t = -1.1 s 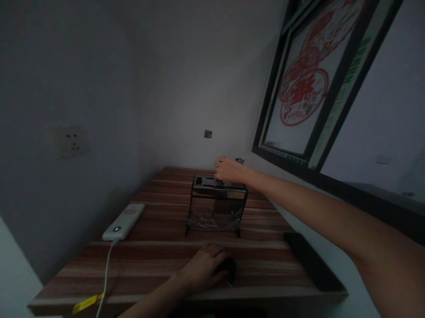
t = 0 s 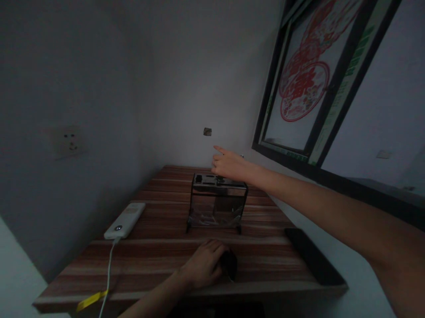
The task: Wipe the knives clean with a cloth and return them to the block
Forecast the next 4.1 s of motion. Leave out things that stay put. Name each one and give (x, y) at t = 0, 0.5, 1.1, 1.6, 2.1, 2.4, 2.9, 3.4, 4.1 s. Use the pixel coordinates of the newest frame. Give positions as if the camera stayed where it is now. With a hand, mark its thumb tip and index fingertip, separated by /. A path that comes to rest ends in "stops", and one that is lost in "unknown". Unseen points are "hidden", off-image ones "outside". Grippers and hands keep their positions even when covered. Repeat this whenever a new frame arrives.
steel cleaver with grey handle: (233, 190) (233, 190) (233, 190) (233, 190) (233, 190) (229, 189) hidden hidden (234, 152)
black cleaning cloth: (228, 262) (224, 248) (221, 260) (216, 255) (215, 254) stops
left hand: (216, 269)/(230, 255) (211, 250)/(221, 241) (211, 258)/(222, 247) (215, 227)/(227, 220) (243, 173)/(244, 174) (236, 176)/(236, 175) unknown
right hand: (217, 169)/(218, 173) (229, 238)/(223, 234) (234, 268)/(221, 246) (229, 279)/(214, 252) (225, 276)/(215, 248) (223, 276)/(212, 249) (223, 275)/(212, 249) (222, 274)/(212, 250) (227, 275)/(213, 251)

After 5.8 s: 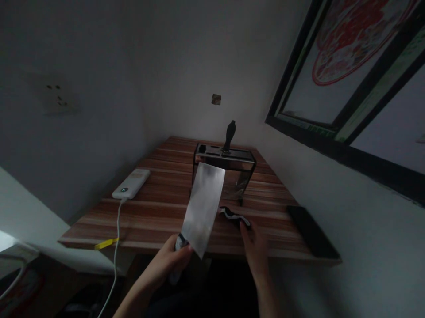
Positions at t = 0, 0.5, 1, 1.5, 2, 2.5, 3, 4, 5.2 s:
steel cleaver with grey handle: (201, 214) (206, 216) (223, 228) (227, 211) (228, 209) (235, 209) (236, 202) (231, 197) (230, 196)
black cleaning cloth: (235, 218) (228, 226) (243, 227) (259, 229) (276, 230) (208, 232) (209, 230) (206, 228) (204, 224)
left hand: (194, 245)/(185, 251) (196, 252)/(185, 263) (201, 266)/(192, 270) (206, 236)/(193, 242) (208, 235)/(200, 236) (206, 241)/(202, 240) (205, 233)/(205, 235) (205, 231)/(207, 230) (205, 227)/(210, 224)
right hand: (241, 224)/(239, 220) (238, 244)/(223, 224) (233, 230)/(227, 225) (229, 224)/(226, 217) (284, 226)/(289, 221) (221, 242)/(201, 227) (213, 242)/(197, 226) (206, 240)/(193, 224) (201, 248)/(191, 218)

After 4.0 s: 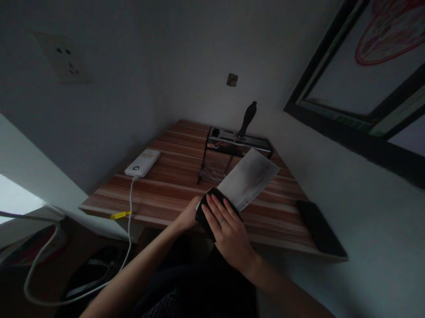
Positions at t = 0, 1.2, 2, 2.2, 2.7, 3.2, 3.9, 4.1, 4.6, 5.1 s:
steel cleaver with grey handle: (240, 185) (239, 183) (231, 192) (235, 187) (232, 189) (241, 178) (241, 178) (241, 178) (237, 182) (234, 186)
black cleaning cloth: (214, 212) (212, 208) (245, 170) (256, 160) (250, 166) (221, 196) (222, 197) (225, 193) (235, 182) (256, 159)
left hand: (213, 214)/(214, 214) (213, 211)/(217, 209) (217, 207)/(214, 211) (216, 207)/(213, 212) (217, 207)/(214, 211) (213, 208)/(213, 211) (213, 209)/(216, 211) (214, 209)/(215, 211) stops
right hand: (214, 223)/(202, 206) (207, 229)/(200, 201) (238, 185)/(233, 162) (247, 174)/(244, 150) (241, 182)/(237, 157) (214, 211)/(209, 189) (213, 214)/(209, 190) unknown

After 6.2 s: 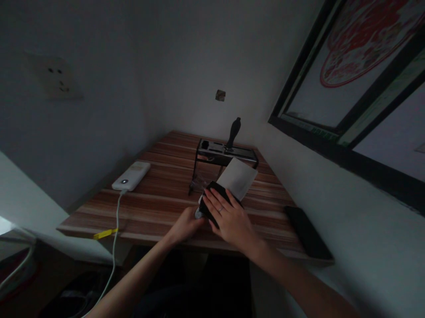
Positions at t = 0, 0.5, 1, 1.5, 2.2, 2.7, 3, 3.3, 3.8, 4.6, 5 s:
steel cleaver with grey handle: (232, 186) (231, 188) (232, 188) (228, 192) (226, 195) (224, 198) (225, 197) (220, 186) (222, 192) (215, 213) (212, 224)
black cleaning cloth: (216, 203) (217, 204) (217, 205) (228, 190) (246, 168) (243, 174) (231, 188) (212, 208) (207, 220) (199, 245) (199, 253)
left hand: (206, 218)/(206, 221) (206, 219)/(209, 219) (207, 219)/(208, 221) (209, 217)/(206, 222) (209, 218)/(203, 223) (212, 218)/(205, 223) (213, 231)/(206, 233) (206, 231)/(204, 232) (206, 235)/(206, 229) unknown

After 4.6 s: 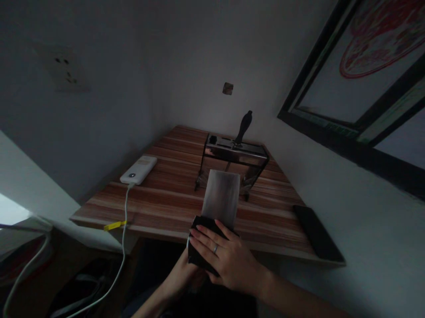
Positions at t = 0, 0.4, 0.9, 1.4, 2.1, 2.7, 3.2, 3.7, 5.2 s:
steel cleaver with grey handle: (222, 210) (218, 220) (217, 218) (216, 216) (214, 222) (216, 215) (215, 216) (214, 216) (219, 205)
black cleaning cloth: (207, 241) (206, 249) (205, 246) (211, 223) (220, 189) (209, 236) (207, 244) (208, 243) (211, 231)
right hand: (203, 272)/(190, 241) (205, 275)/(191, 247) (205, 270)/(191, 245) (210, 242)/(198, 221) (217, 204)/(209, 186) (209, 257)/(195, 237) (208, 268)/(193, 245) (208, 267)/(194, 245) (210, 252)/(197, 232)

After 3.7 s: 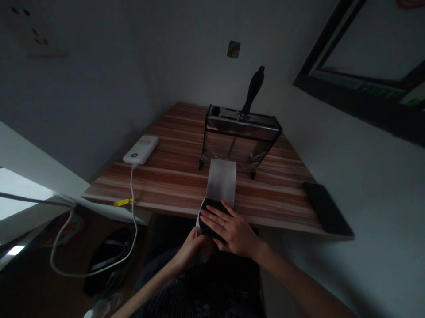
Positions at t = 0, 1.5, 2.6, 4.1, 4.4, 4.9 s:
steel cleaver with grey handle: (219, 193) (225, 183) (220, 194) (222, 183) (221, 188) (220, 191)
black cleaning cloth: (214, 218) (216, 208) (225, 165) (213, 200) (217, 185) (223, 157)
left hand: (214, 235)/(206, 236) (215, 227)/(208, 233) stops
right hand: (215, 239)/(200, 220) (217, 226)/(202, 208) (222, 182)/(211, 166) (212, 219)/(200, 199) (215, 203)/(203, 184) (220, 171)/(209, 154)

